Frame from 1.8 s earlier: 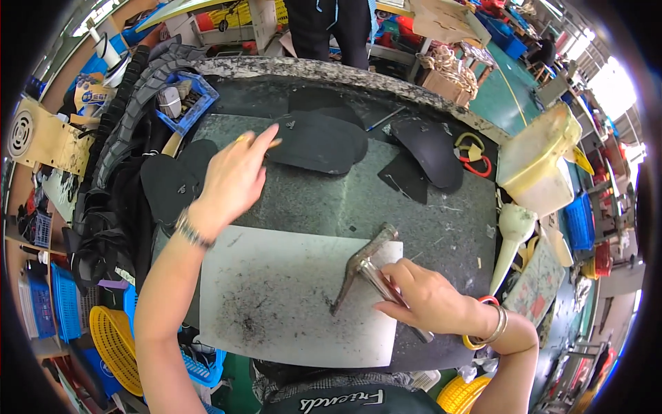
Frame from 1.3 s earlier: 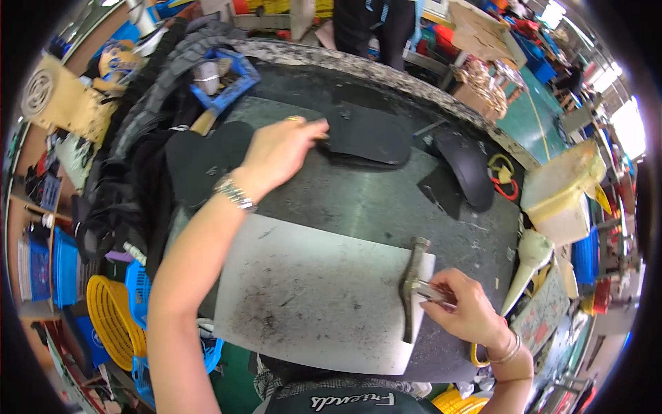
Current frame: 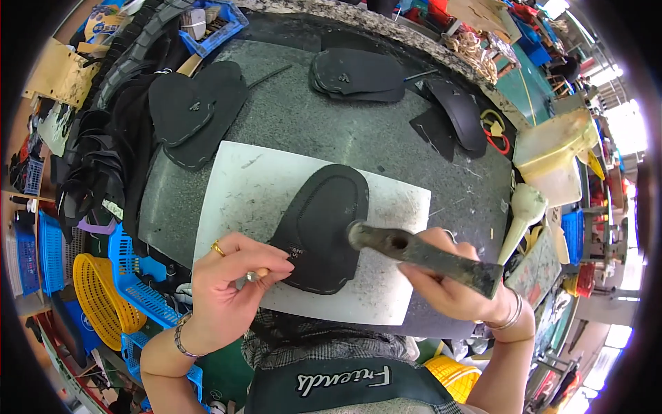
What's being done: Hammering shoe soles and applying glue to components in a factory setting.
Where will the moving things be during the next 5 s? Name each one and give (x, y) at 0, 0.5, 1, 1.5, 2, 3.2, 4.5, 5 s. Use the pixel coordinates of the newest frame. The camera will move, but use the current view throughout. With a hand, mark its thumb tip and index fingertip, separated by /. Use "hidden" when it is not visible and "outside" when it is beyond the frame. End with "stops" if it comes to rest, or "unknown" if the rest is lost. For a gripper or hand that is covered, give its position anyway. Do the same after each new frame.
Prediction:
metal hammer: (424, 256) (389, 271) (378, 270) (404, 224) (447, 196) (424, 193) (428, 226) (425, 239)
thin punch tool: (258, 274) (244, 243) (256, 233) (278, 237) (271, 228) (267, 203) (255, 222) (326, 254)
left hand: (276, 270)/(287, 258) (265, 253)/(264, 240) (271, 245)/(270, 235) (281, 247)/(276, 238) (282, 239)/(274, 236) (286, 223)/(279, 220) (281, 231)/(278, 221) (338, 269)/(337, 262)
right hand: (405, 278)/(410, 257) (390, 290)/(398, 267) (376, 285)/(385, 266) (377, 266)/(372, 228) (406, 236)/(390, 204) (387, 221)/(366, 191) (418, 248)/(410, 229) (425, 253)/(426, 239)

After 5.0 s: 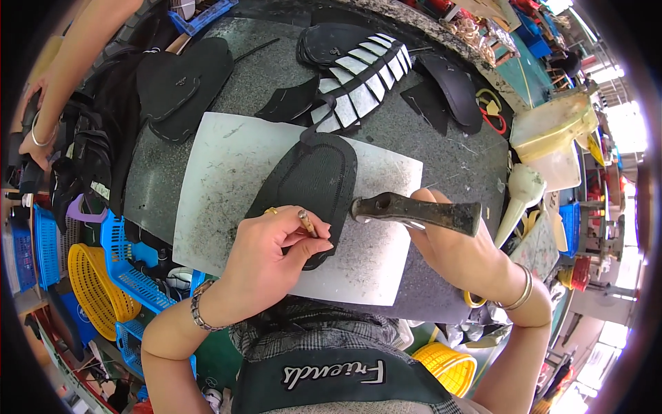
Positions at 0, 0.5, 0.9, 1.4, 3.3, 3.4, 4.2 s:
metal hammer: (416, 213) (434, 235) (439, 231) (477, 191) (397, 185) stops
thin punch tool: (309, 226) (312, 208) (318, 213) (313, 200) hidden hidden (293, 109)
yellow glue brush: (595, 147) (595, 147) (595, 147) (595, 147) (595, 147) (595, 147) (377, 72)
left hand: (322, 241)/(321, 233) (327, 236)/(319, 229) (327, 229)/(321, 224) (324, 223)/(323, 216) (58, 162)/(57, 150) (74, 143)/(73, 129) (295, 117)/(279, 117)
right hand: (415, 225)/(415, 209) (430, 242)/(428, 222) (431, 240)/(429, 222) (448, 219)/(440, 188) (578, 156)/(592, 155) (583, 161)/(597, 164) (403, 62)/(404, 65)

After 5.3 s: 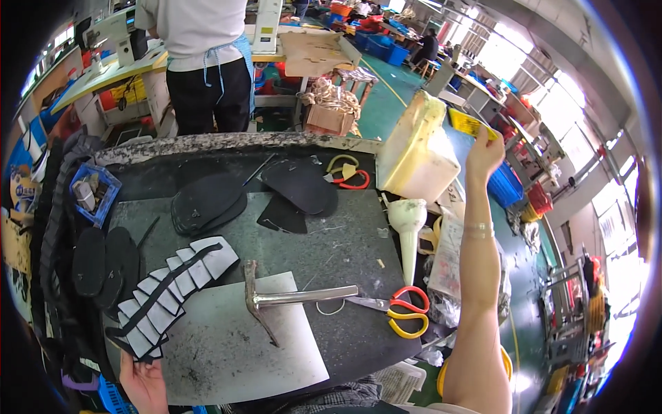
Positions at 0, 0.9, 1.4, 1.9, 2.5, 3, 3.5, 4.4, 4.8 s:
white and black segmented strip: (171, 290) (174, 286) (174, 290) (169, 298) (157, 302) (159, 304) (157, 307) outside outside
yellow glue brush: (471, 124) (442, 126) (330, 187) (316, 182) (158, 306) (204, 219) (165, 322) (326, 158) (366, 136)
cream plastic glue pot: (417, 148) (399, 146) (360, 166) stops
left hand: (120, 350)/(127, 347) (127, 346)/(134, 343) (129, 350)/(135, 352) (138, 364)/(135, 353) (149, 368)/(141, 354) (149, 372)/(140, 359) (147, 372)/(140, 361) outside outside
right hand: (479, 124)/(479, 127) (394, 175)/(415, 144) (359, 205)/(379, 157) (325, 178)/(331, 177) (161, 297)/(160, 286) (203, 220)/(205, 217) (185, 336)/(163, 327) (368, 158)/(351, 142) (386, 139)/(385, 134)

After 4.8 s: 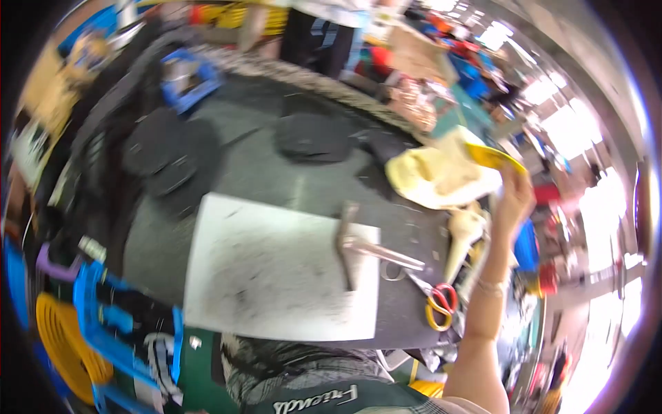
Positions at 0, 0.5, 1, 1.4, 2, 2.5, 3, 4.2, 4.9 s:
metal hammer: (367, 248) (367, 248) (367, 248) (367, 248) (367, 248) (367, 248) (367, 248) (373, 285) (356, 301)
thin punch tool: hidden hidden hidden (192, 263) (199, 238) (218, 207) (310, 153) (295, 329) (255, 263)
black sole-shaped piece: (312, 136) (312, 136) (312, 136) (312, 136) (312, 136) (312, 136) (323, 140) (306, 256) (304, 256)
yellow glue brush: (494, 158) (453, 175) (453, 175) hidden hidden hidden hidden hidden hidden
cream plastic glue pot: (443, 171) (443, 171) (443, 171) (443, 171) (455, 188) (498, 195) (509, 191) stops
white funnel-shaped lid: (462, 236) (462, 236) (514, 236) (457, 161) (453, 163) (542, 195) stops
left hand: (184, 385)/(185, 383) (79, 311)/(82, 304) (128, 225)/(133, 214) (203, 233)/(206, 229) (214, 222)/(217, 224) (240, 194)/(241, 185) (303, 152)/(310, 145) (283, 320)/(283, 301) (270, 275)/(271, 268)
right hand: (510, 169)/(508, 165) (487, 204)/(490, 206) (502, 237)/(514, 220) (456, 157)/(471, 151) (487, 176)/(502, 173) (531, 207)/(520, 210) (476, 236)/(482, 221) (384, 296)/(388, 283) (369, 308)/(370, 290)

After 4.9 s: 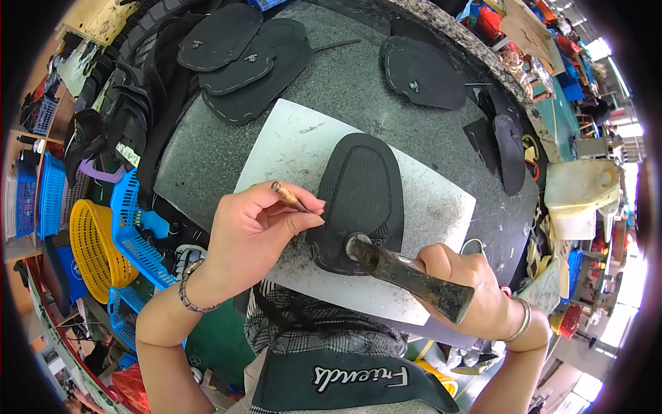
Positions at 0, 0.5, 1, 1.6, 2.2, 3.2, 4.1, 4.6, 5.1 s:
metal hammer: (409, 276) (426, 243) (426, 243) (410, 280) (413, 270) (504, 206) (485, 193) (484, 182) (513, 149)
thin punch tool: (293, 200) (333, 307) (275, 321) (285, 200) (296, 220) (313, 211) (311, 189) (310, 178) (337, 185)
left hand: (310, 218)/(313, 209) (335, 278)/(353, 251) (306, 299)/(301, 284) (306, 216)/(310, 206) (312, 232)/(310, 226) (321, 226)/(314, 218) (329, 213)/(324, 212) (329, 198)/(319, 194) (340, 204)/(324, 199)
right hand: (418, 284)/(427, 264) (430, 264)/(440, 243) (428, 257)/(440, 241) (425, 284)/(423, 268) (419, 278)/(428, 264) (479, 267)/(502, 205) (474, 241)/(468, 198) (481, 226)/(475, 192) (490, 210)/(500, 162)

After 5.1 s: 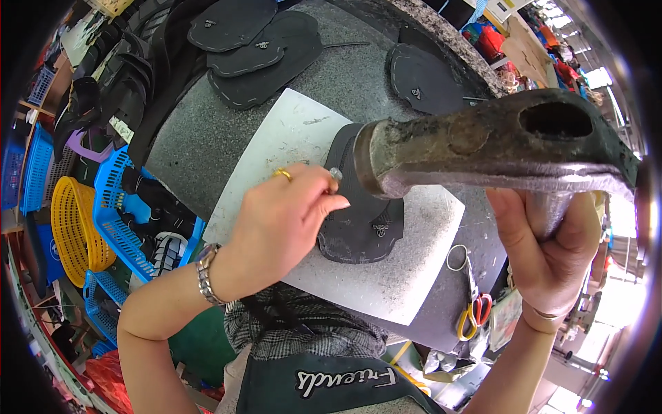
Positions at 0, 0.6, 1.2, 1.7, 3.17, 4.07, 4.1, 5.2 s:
metal hammer: (512, 155) (520, 142) (474, 163) (498, 124) (434, 253) (517, 245) (517, 244) (538, 259)
thin punch tool: (335, 178) (327, 167) (322, 160) (322, 152) (335, 230) (341, 213) (342, 214) (357, 225)
left hand: (336, 197)/(321, 190) (335, 186)/(323, 185) (333, 186)/(323, 180) (333, 170)/(322, 168) (342, 251)/(343, 240) (353, 239)/(350, 235) (353, 239)/(350, 235) (362, 245)/(357, 243)
right hand: (487, 210)/(501, 165) (496, 200)/(512, 163) (466, 190)/(466, 161) (476, 188)/(480, 148) (426, 263)/(436, 245) (481, 270)/(497, 237) (479, 270)/(497, 235) (473, 290)/(490, 253)

